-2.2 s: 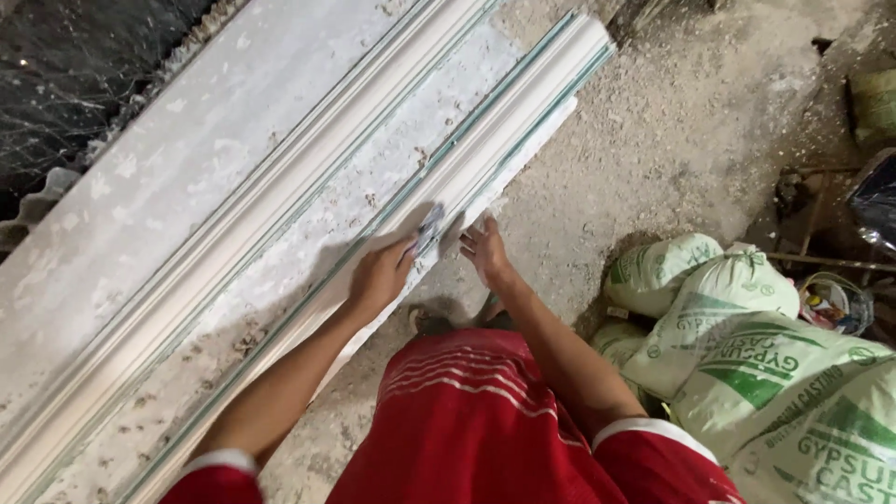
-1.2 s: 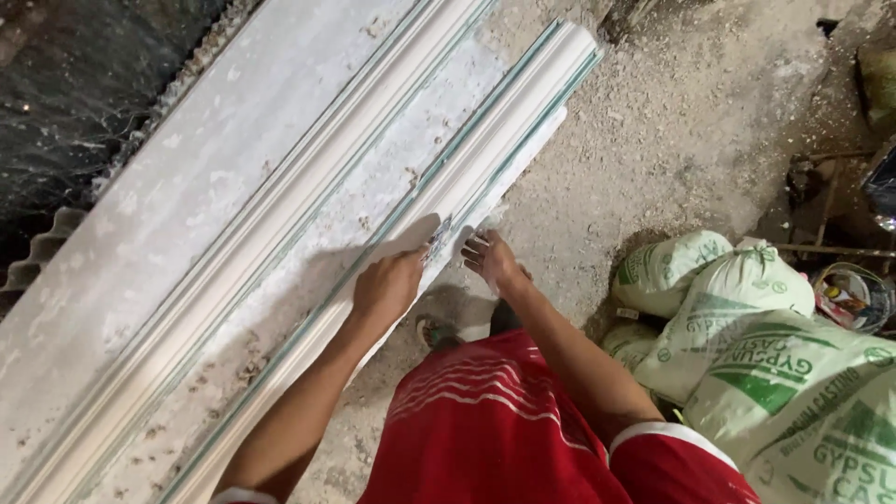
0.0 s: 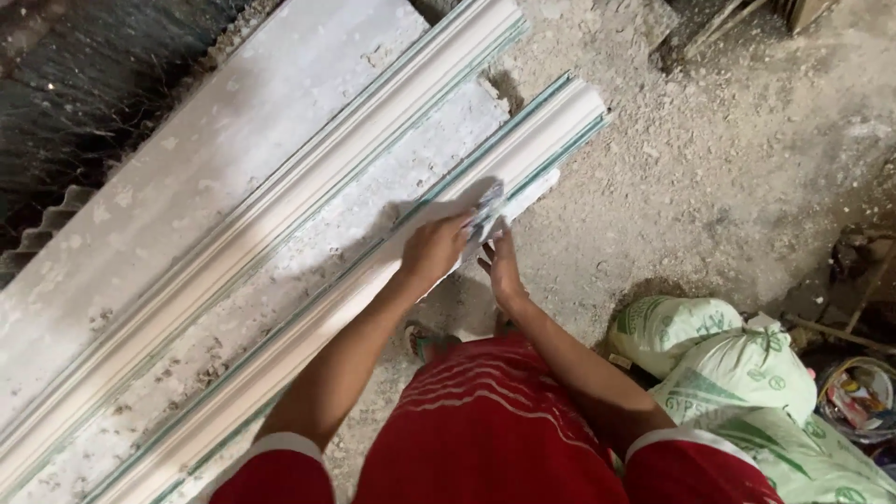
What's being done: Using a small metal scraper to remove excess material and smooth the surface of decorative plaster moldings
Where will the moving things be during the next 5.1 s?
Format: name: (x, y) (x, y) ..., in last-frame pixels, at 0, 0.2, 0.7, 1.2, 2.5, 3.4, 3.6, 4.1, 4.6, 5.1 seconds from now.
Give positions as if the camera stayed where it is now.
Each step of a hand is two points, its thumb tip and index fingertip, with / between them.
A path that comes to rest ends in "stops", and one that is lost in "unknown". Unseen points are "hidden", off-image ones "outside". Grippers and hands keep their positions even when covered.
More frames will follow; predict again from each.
small metal scraper: (479, 214) (428, 256) (448, 250) (497, 219) (581, 79) (363, 302) (369, 475) outside outside outside
left hand: (469, 232)/(475, 218) (413, 293)/(424, 268) (407, 287)/(434, 269) (460, 245)/(486, 234) (567, 93)/(582, 74) (384, 331)/(379, 323) (392, 486)/(377, 484) outside outside outside
right hand: (501, 229)/(504, 218) (517, 230)/(515, 221) (525, 232)/(520, 226) (560, 221)/(546, 214) (572, 218)/(563, 217) (481, 305)/(500, 310) (417, 373)/(427, 369) outside outside outside

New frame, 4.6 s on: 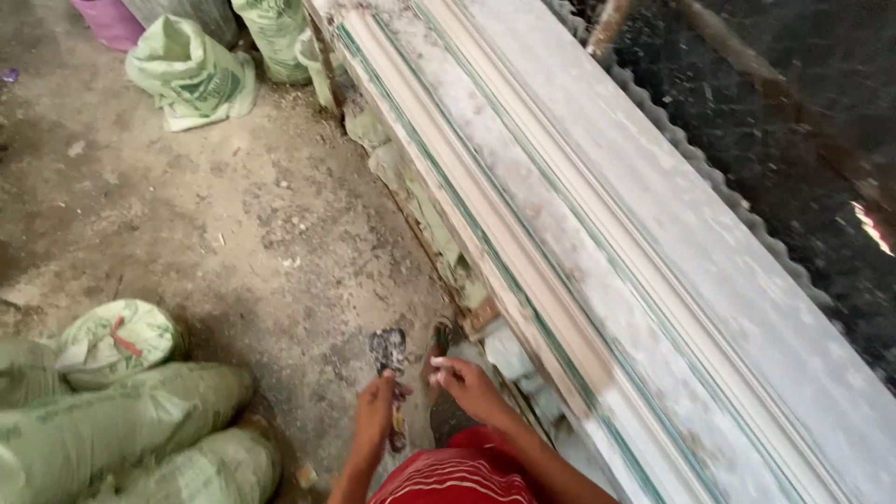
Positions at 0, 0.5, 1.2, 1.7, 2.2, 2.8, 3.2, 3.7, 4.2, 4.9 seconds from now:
small metal scraper: (391, 372) (398, 159) (435, 26) (446, 31) (439, 18) outside outside outside outside outside
left hand: (385, 371)/(406, 392) (399, 161)/(400, 184) (415, 12)/(427, 3) (428, 40)/(440, 41) (421, 31)/(431, 31) outside/(420, 8) outside outside outside outside
right hand: (438, 372)/(432, 374) (408, 187)/(419, 170) (432, 42)/(442, 44) (443, 14)/(448, 24) outside/(439, 3) (400, 14)/(413, 11) (432, 68)/(448, 64) (438, 78)/(459, 81) stops

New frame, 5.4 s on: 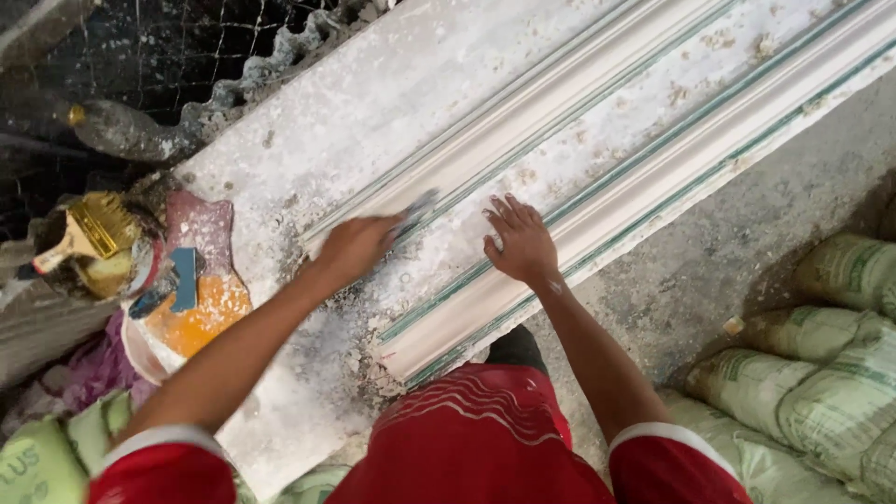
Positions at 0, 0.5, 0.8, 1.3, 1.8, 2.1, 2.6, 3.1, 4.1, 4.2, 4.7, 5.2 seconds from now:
small metal scraper: (410, 214) (429, 201) (513, 141) (497, 177) (657, 58) (567, 110) (704, 9) (703, 9) outside outside outside outside
left hand: (395, 237)/(406, 222) (415, 220)/(424, 205) (500, 157)/(501, 143) (465, 207)/(494, 182) (628, 96)/(643, 80) (558, 125)/(560, 114) (693, 20)/(689, 19) (699, 20)/(694, 14) outside outside outside outside
right hand: (485, 238)/(484, 214) (486, 235)/(486, 213) (511, 236)/(507, 217) (668, 104)/(673, 82) (670, 109)/(671, 88) (670, 105)/(672, 84) (682, 103)/(681, 79) outside outside outside outside outside

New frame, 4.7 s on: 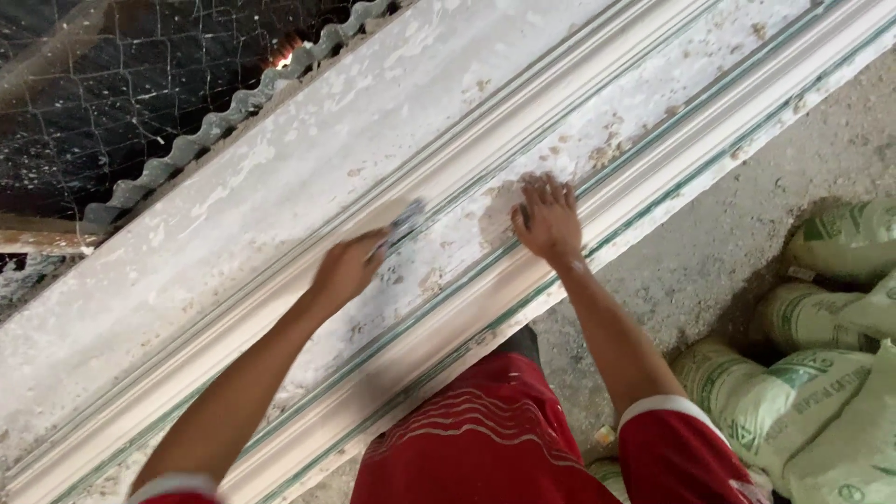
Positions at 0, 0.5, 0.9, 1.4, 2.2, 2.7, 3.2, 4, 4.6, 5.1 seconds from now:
small metal scraper: (399, 228) (526, 125) (488, 178) (558, 104) (599, 76) outside (596, 97) (709, 6) outside outside
left hand: (385, 251)/(394, 233) (506, 150)/(510, 140) (455, 214)/(487, 189) (541, 135)/(551, 120) (594, 87)/(598, 80) outside/(678, 5) (569, 128)/(593, 97) (677, 34)/(706, 12) outside outside
right hand: (513, 209)/(521, 185) (552, 211)/(546, 179) (670, 87)/(674, 63) (675, 89)/(680, 66) (674, 87)/(678, 66) (683, 81)/(685, 55) outside outside outside outside

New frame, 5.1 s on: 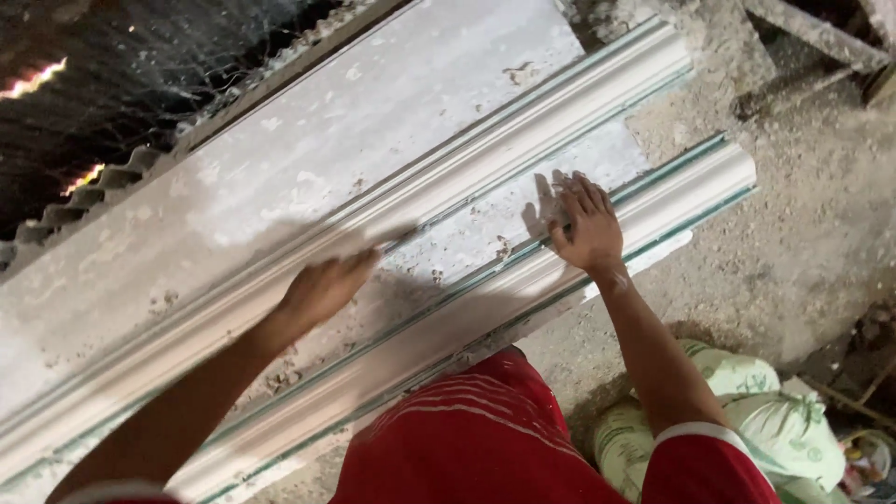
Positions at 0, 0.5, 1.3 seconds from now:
small metal scraper: (393, 242) (493, 183) (505, 167)
left hand: (366, 280)/(383, 256) (464, 219)/(478, 201) (490, 192)/(492, 181)

